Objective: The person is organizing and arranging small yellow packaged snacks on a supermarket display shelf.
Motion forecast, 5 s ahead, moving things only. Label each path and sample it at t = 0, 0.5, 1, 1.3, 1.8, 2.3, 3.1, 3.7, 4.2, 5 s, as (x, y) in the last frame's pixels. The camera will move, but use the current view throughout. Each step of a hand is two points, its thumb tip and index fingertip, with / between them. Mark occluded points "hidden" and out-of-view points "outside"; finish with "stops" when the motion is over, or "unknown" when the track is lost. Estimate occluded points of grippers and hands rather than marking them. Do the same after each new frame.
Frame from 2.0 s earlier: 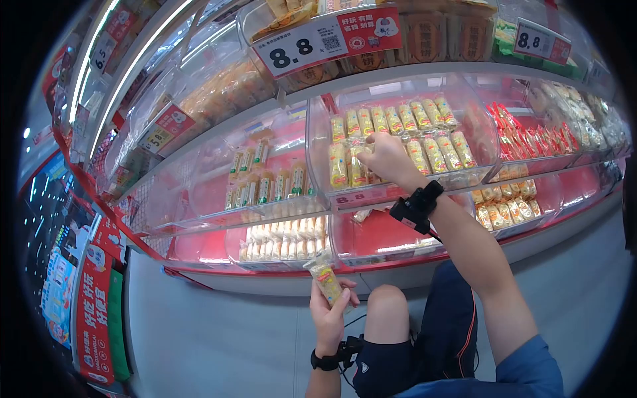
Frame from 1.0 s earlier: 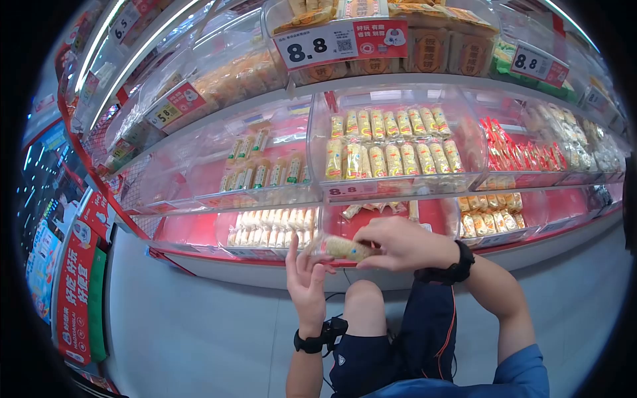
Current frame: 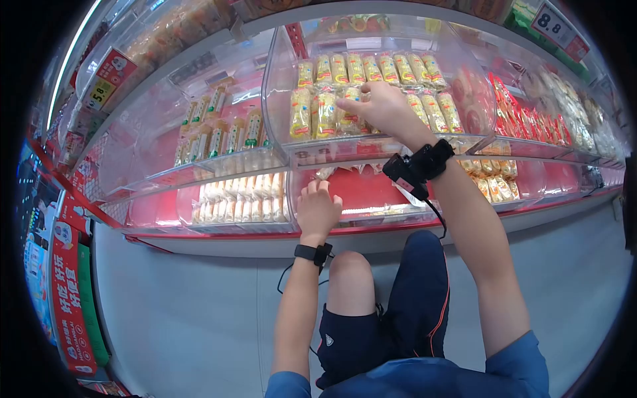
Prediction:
left hand: (334, 198)/(326, 185) (335, 198)/(326, 191) (334, 199)/(327, 193) (335, 201)/(335, 195) (334, 123)/(329, 92) (326, 134)/(325, 96) (341, 108)/(352, 93) (347, 108)/(351, 93) (348, 110)/(351, 92) (352, 113)/(349, 94)
right hand: (339, 109)/(365, 104) (342, 113)/(354, 90) (341, 115)/(358, 96) (341, 120)/(357, 96) (347, 118)/(359, 88) (347, 118)/(359, 93) (358, 193)/(346, 188) (334, 173)/(330, 158) (370, 196)/(352, 180) (402, 200)/(386, 182)

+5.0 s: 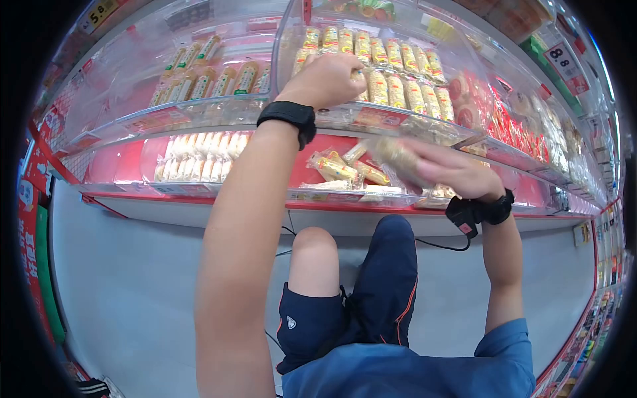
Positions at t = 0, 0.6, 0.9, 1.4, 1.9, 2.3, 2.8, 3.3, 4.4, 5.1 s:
yellow wrapped snack roll: (393, 156) (389, 48) (401, 37) (424, 62) (382, 74) (380, 77) (386, 81) stops
yellow wrapped snack roll: (335, 168) (335, 168) (335, 168) (335, 168) (335, 168) (335, 168) (335, 168) (331, 166) (392, 83) (390, 86)
left hand: (360, 82)/(359, 64) (360, 90)/(358, 61) (360, 92)/(357, 62) (360, 92)/(357, 65) (362, 86)/(355, 67) (359, 86)/(356, 65) (379, 83)/(374, 62) stops
right hand: (408, 170)/(387, 152) (375, 64)/(385, 66) (396, 57)/(392, 52) (429, 47)/(425, 49) (370, 75)/(381, 69) (373, 79)/(377, 71) (418, 55)/(415, 46) (347, 178)/(351, 168) (392, 65)/(393, 74) (392, 83)/(393, 67)

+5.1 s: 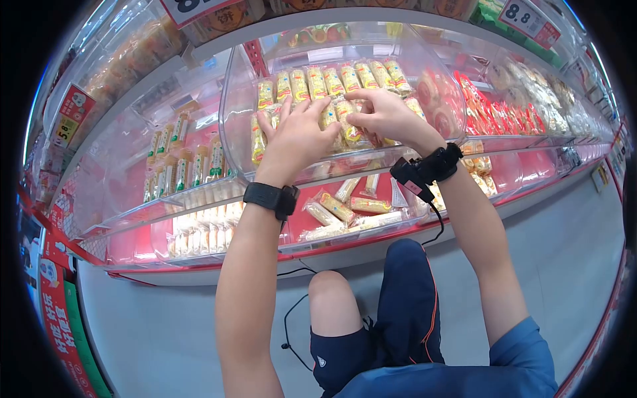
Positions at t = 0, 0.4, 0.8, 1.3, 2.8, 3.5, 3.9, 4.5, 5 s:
yellow wrapped snack roll: (370, 205) (370, 205) (370, 205) (361, 202) (368, 117) hidden hidden hidden hidden
yellow wrapped snack roll: (337, 208) (337, 208) (337, 208) (337, 208) (337, 208) (337, 208) (357, 215) (396, 229) (391, 98)
left hand: (336, 125)/(324, 101) (358, 137)/(343, 95) (362, 145)/(350, 106) unknown
right hand: (349, 118)/(348, 98) (349, 119)/(352, 101) (360, 122)/(357, 106) (373, 212)/(366, 203) (371, 121)/(374, 105) (362, 226)/(357, 221) (346, 225)/(345, 213) (421, 231)/(412, 209) (390, 113)/(405, 101)

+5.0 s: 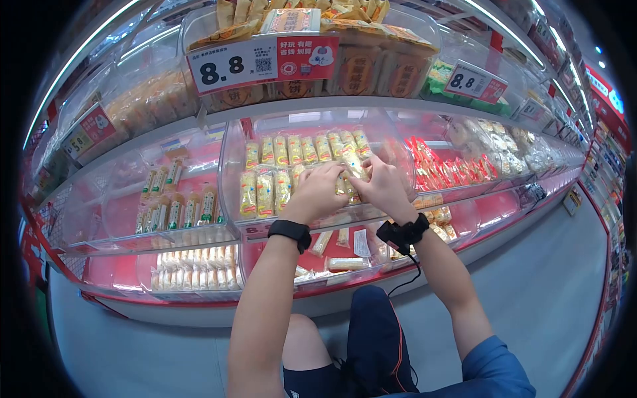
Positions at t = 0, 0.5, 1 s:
yellow wrapped snack roll: (353, 165) (353, 180) (359, 158)

